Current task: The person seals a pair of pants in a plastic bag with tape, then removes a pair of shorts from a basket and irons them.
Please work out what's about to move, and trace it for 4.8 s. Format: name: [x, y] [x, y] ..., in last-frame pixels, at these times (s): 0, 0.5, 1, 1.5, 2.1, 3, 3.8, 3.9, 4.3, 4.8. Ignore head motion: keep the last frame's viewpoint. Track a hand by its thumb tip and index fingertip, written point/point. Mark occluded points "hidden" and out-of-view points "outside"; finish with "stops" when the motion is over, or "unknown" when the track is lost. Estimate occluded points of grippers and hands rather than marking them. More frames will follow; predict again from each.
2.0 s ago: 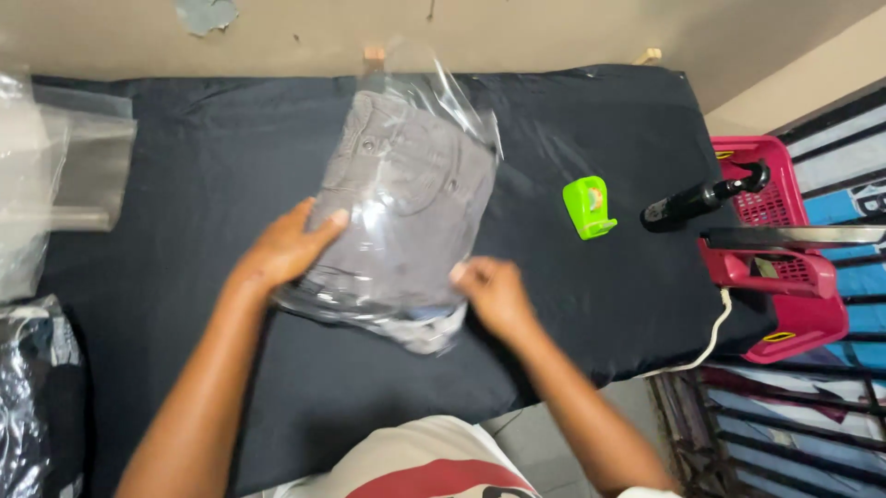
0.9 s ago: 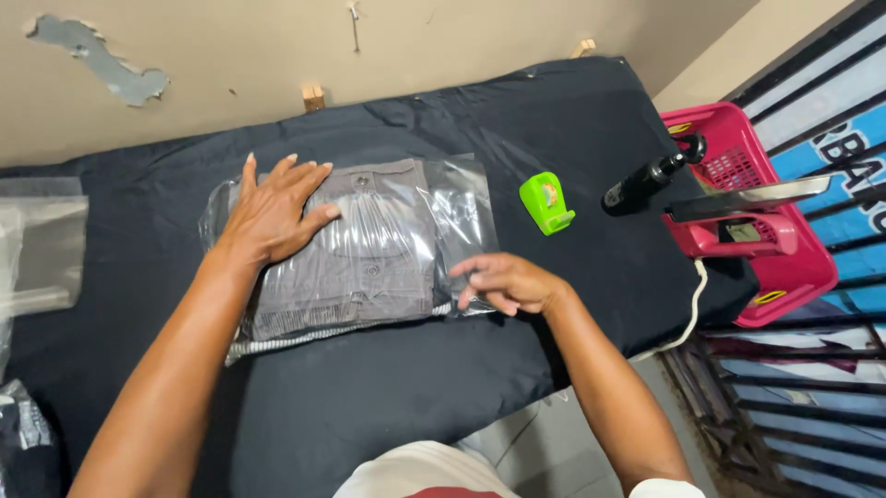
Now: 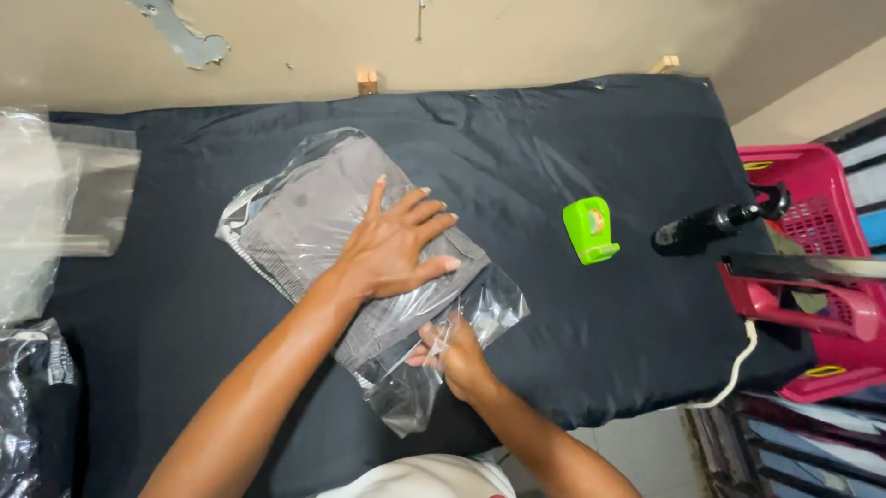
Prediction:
gray folded pants in a clear plastic bag: [360, 260] [363, 223] [363, 230] [363, 230] [344, 235] [351, 238] stops
left hand: [455, 266]/[450, 217] [449, 302]/[453, 247] [322, 374]/[296, 353] [317, 387]/[308, 362] [381, 254]/[372, 212] [574, 239]/[563, 196] [573, 253]/[577, 203] [573, 254]/[577, 203] [575, 250]/[570, 198] [554, 313]/[550, 301]
right hand: [421, 326]/[424, 312] [429, 306]/[392, 303] [480, 323]/[527, 300] [549, 308]/[552, 305] [383, 289]/[375, 244] [619, 245]/[609, 241] [604, 262]/[600, 268] [603, 266]/[599, 273] [592, 282]/[581, 285] [583, 332]/[547, 302]

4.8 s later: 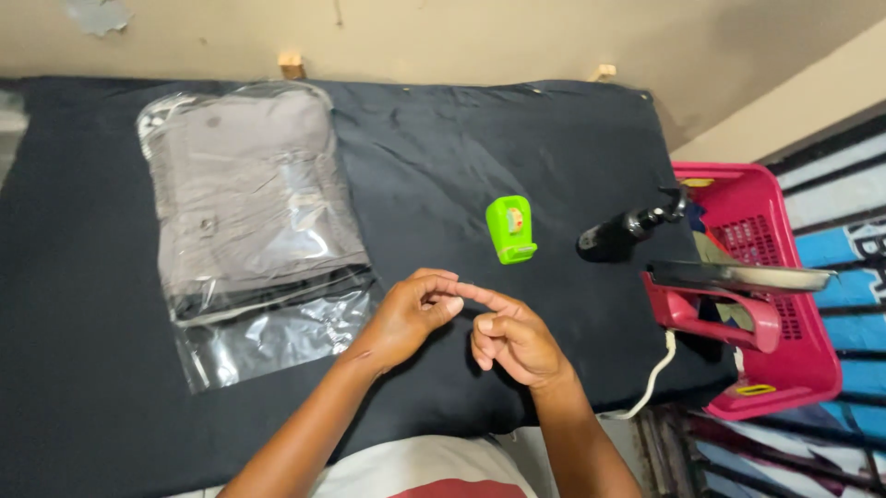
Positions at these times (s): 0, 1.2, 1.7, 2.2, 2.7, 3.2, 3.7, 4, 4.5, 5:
gray folded pants in a clear plastic bag: [257, 221] [257, 221] [243, 206] [228, 211] [232, 211] [212, 214] [221, 193] [224, 187] [218, 195] [214, 194]
left hand: [456, 300]/[459, 288] [335, 389]/[338, 382] [278, 362]/[277, 335] [269, 351]/[272, 333] [268, 349]/[271, 338] [246, 317]/[225, 281] [264, 293]/[245, 214] [225, 279]/[244, 220] [204, 299]/[240, 229] [259, 285]/[257, 220]
right hand: [483, 321]/[454, 289] [367, 360]/[369, 361] [286, 298]/[271, 281] [306, 344]/[294, 331] [294, 332]/[289, 328] [287, 340]/[279, 339] [276, 320]/[284, 322] [277, 290]/[273, 288] [273, 294]/[273, 289] [277, 302]/[277, 296]

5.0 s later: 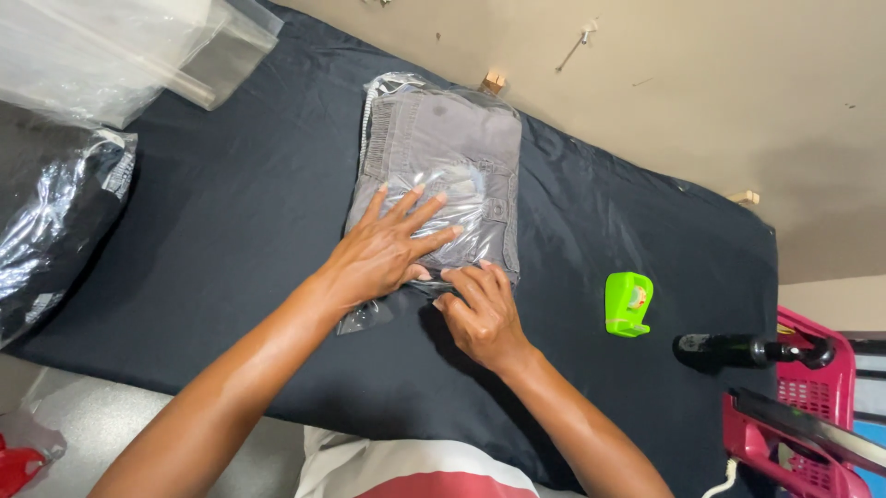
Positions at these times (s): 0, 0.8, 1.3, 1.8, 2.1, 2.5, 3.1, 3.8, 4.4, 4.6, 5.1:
gray folded pants in a clear plastic bag: [436, 191] [439, 188] [448, 193] [445, 191] [447, 191] [444, 189] [426, 221] [450, 218] stops
left hand: [428, 278]/[460, 227] [406, 282]/[460, 233] [347, 293]/[365, 263] [360, 305]/[363, 295] [358, 297]/[345, 276] [336, 264]/[335, 266] [300, 270]/[299, 274] [560, 245]/[556, 224] [604, 318]/[622, 275] [617, 320]/[626, 276] [600, 314]/[621, 276]
right hand: [442, 300]/[448, 296] [444, 264]/[456, 250] [541, 312]/[549, 304] [499, 310]/[506, 300] [524, 309]/[527, 295] [514, 302]/[518, 305] [499, 325]/[499, 330] [658, 343]/[651, 334] [629, 322]/[615, 329] [623, 322]/[615, 328] [608, 344]/[604, 349]

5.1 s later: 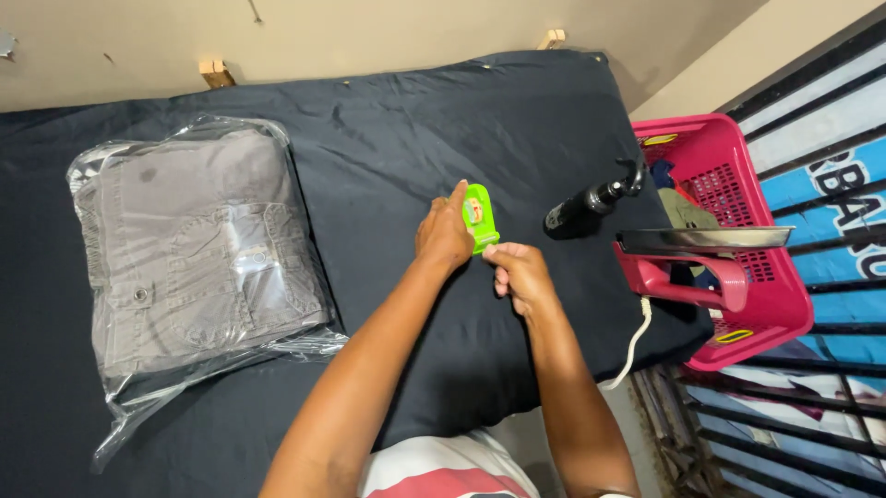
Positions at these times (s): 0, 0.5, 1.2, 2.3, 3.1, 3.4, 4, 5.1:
left hand: [462, 229]/[461, 179] [460, 268]/[459, 250] [399, 404]/[408, 406] [385, 432]/[388, 431] [354, 340]/[341, 344] [352, 333]/[344, 335] [347, 346]/[335, 339] [316, 347]/[334, 303]
right hand: [487, 250]/[488, 257] [497, 298]/[477, 280] [432, 412]/[404, 381] [401, 414]/[393, 404] [402, 364]/[400, 358] [376, 341]/[378, 330] [367, 313]/[369, 304] [336, 289]/[336, 263]

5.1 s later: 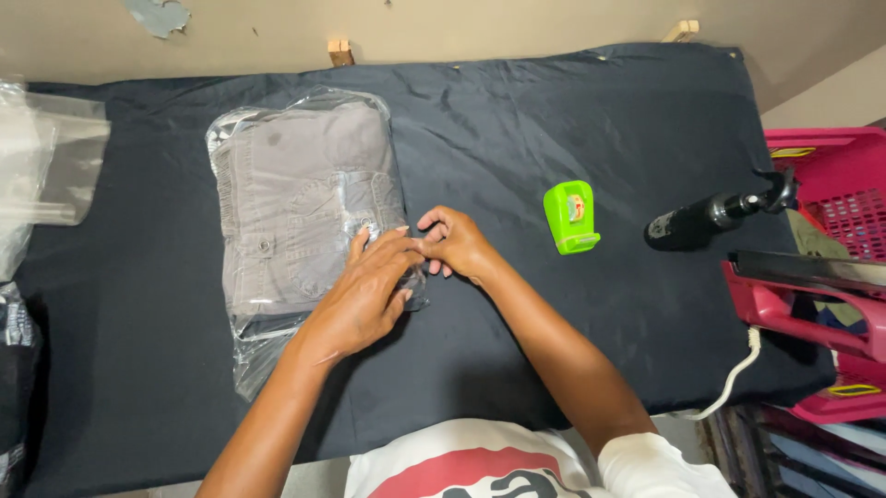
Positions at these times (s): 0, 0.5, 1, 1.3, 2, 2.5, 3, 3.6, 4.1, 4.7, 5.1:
gray folded pants in a clear plastic bag: [313, 214] [306, 221] [306, 221] [306, 221] [306, 221] [306, 221] [306, 221] [306, 221] [292, 209] [283, 210] [312, 202]
left hand: [403, 296]/[424, 257] [507, 273]/[505, 228] [561, 246]/[558, 194] [561, 243]/[557, 191] [559, 244]/[553, 192] [512, 299]/[514, 285] [434, 335]/[435, 340] [356, 401]/[353, 405] [257, 384]/[261, 363] [216, 346]/[212, 346] [258, 305]/[251, 288]
right hand: [417, 252]/[418, 228] [564, 234]/[560, 232] [584, 237]/[576, 248] [579, 239]/[576, 247] [575, 267]/[571, 273] [532, 307]/[516, 286] [473, 303]/[464, 277] [387, 354]/[384, 355] [244, 326]/[193, 269] [218, 325]/[165, 262] [196, 316]/[195, 310]

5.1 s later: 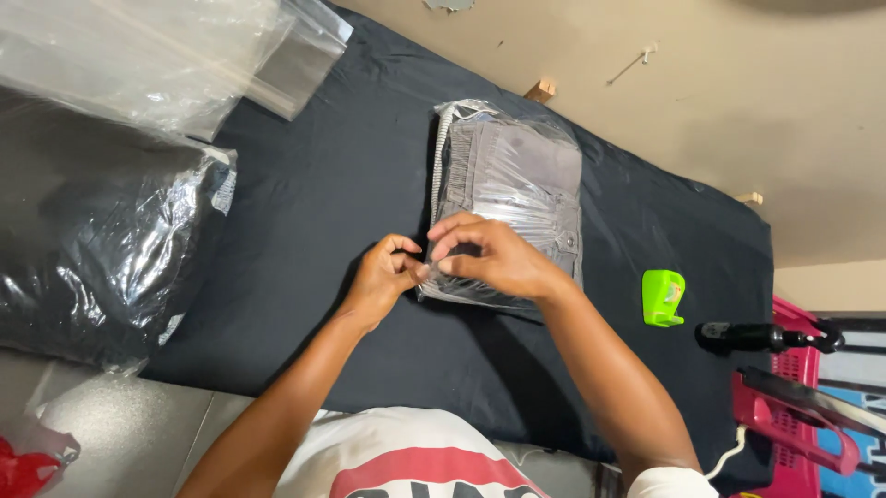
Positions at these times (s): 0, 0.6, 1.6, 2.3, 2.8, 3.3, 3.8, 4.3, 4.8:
gray folded pants in a clear plastic bag: [505, 208] [500, 205] [515, 206] [513, 220] [505, 229] [442, 277] [418, 260] [411, 260] [286, 174]
left hand: [425, 269]/[418, 251] [416, 259]/[414, 244] [416, 265]/[413, 248] [436, 223]/[418, 203] [475, 230]/[434, 203] [397, 294]/[349, 255] [377, 263]/[324, 238] [374, 272]/[331, 241] [238, 282]/[138, 225]
right hand: [446, 263]/[439, 257] [422, 271]/[421, 260] [432, 239]/[428, 189] [573, 197]/[600, 175] [577, 222]/[571, 208] [510, 273]/[510, 239] [478, 263]/[483, 222] [495, 280]/[469, 249] [381, 168]/[342, 103]

